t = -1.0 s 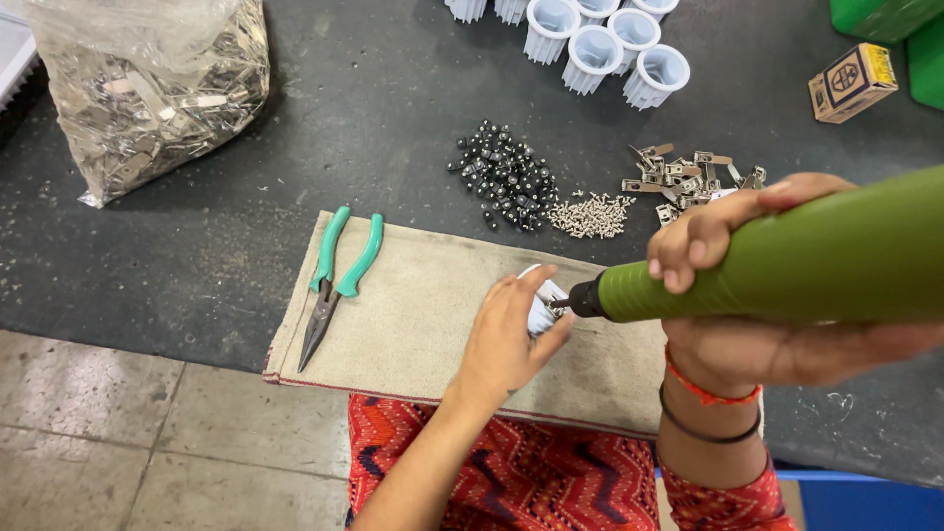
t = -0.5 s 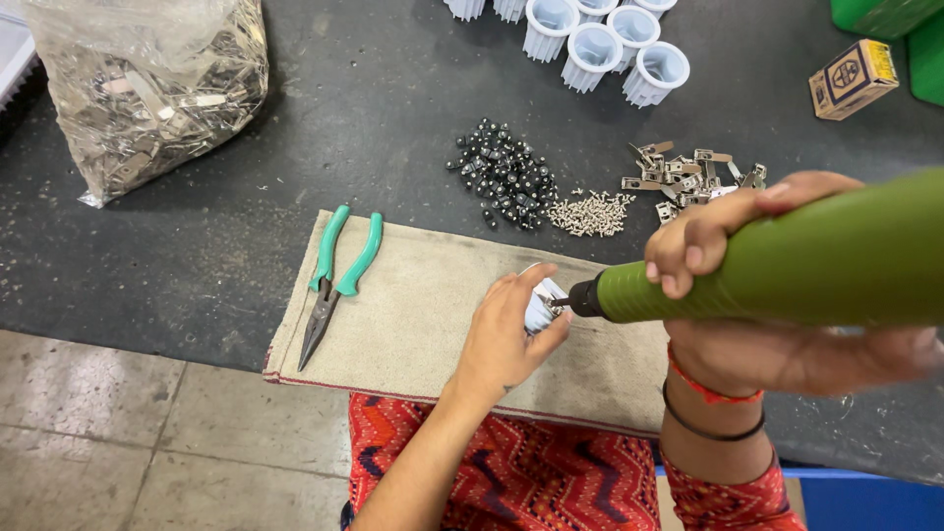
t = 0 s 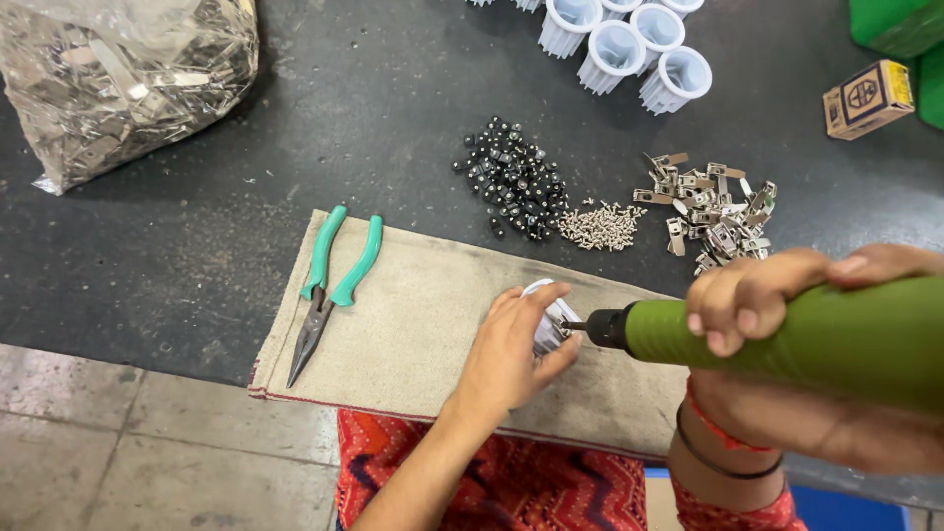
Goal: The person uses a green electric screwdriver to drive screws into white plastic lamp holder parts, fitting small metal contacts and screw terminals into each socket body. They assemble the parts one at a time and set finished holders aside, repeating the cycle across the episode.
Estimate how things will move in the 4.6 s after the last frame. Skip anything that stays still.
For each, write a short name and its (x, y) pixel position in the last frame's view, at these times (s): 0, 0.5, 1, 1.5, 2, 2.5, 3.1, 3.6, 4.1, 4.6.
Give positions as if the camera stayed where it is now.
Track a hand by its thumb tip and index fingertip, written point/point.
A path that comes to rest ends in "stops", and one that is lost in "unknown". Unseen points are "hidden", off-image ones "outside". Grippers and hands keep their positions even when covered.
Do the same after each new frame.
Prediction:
green electric screwdriver: (797, 336) (913, 333) (812, 334) (808, 320) (795, 348) (785, 356) (769, 351) (756, 342) (927, 323) outside
white plastic lamp holder: (552, 319) (545, 319) (552, 319) (554, 318) (555, 318) (554, 317) (556, 318) (556, 317) (551, 316) (580, 407)
left hand: (574, 340)/(561, 285) (571, 339)/(558, 286) (576, 340)/(562, 286) (580, 341)/(566, 288) (579, 340)/(568, 288) (579, 340)/(568, 288) (582, 342)/(571, 288) (582, 346)/(571, 291) (571, 341)/(546, 256) (605, 420)/(578, 329)
right hand: outside/(831, 306) outside/(781, 273) (760, 320)/(822, 273) (809, 311)/(865, 269) (826, 350)/(870, 303) (825, 354)/(864, 308) (806, 368)/(857, 313) (792, 375)/(843, 309) (821, 313)/(821, 232) (625, 383)/(642, 350)

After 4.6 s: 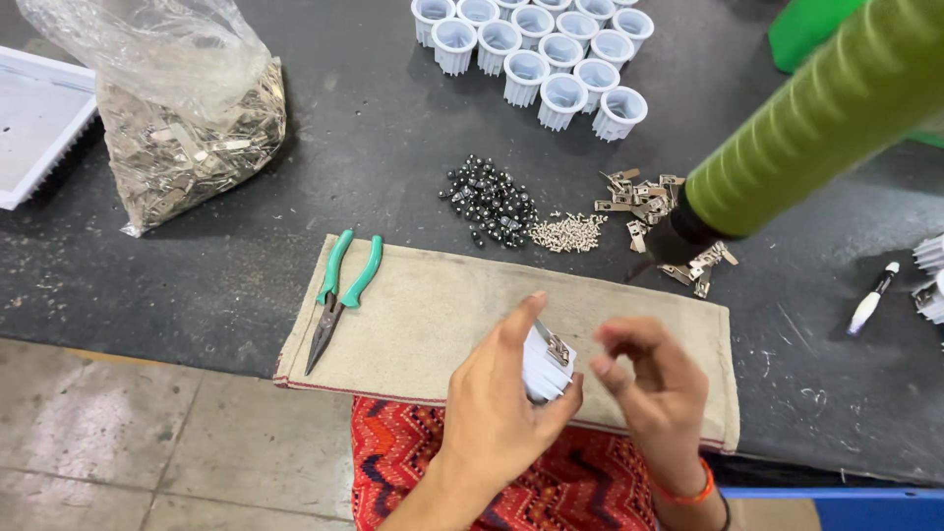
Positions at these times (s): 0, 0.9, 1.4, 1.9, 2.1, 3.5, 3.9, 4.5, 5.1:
white plastic lamp holder: (546, 363) (567, 376) (573, 384) (557, 388) (508, 378) outside outside outside hidden
left hand: (574, 379)/(534, 291) (561, 385)/(549, 316) (560, 389)/(546, 325) (559, 412)/(511, 329) (441, 350)/(479, 327) (496, 335)/(479, 300) unknown
right hand: (596, 355)/(607, 324) (560, 378)/(567, 361) (558, 384)/(569, 370) (614, 380)/(605, 365) (599, 386)/(581, 370) outside outside (652, 386)/(661, 370) (579, 353)/(584, 341)

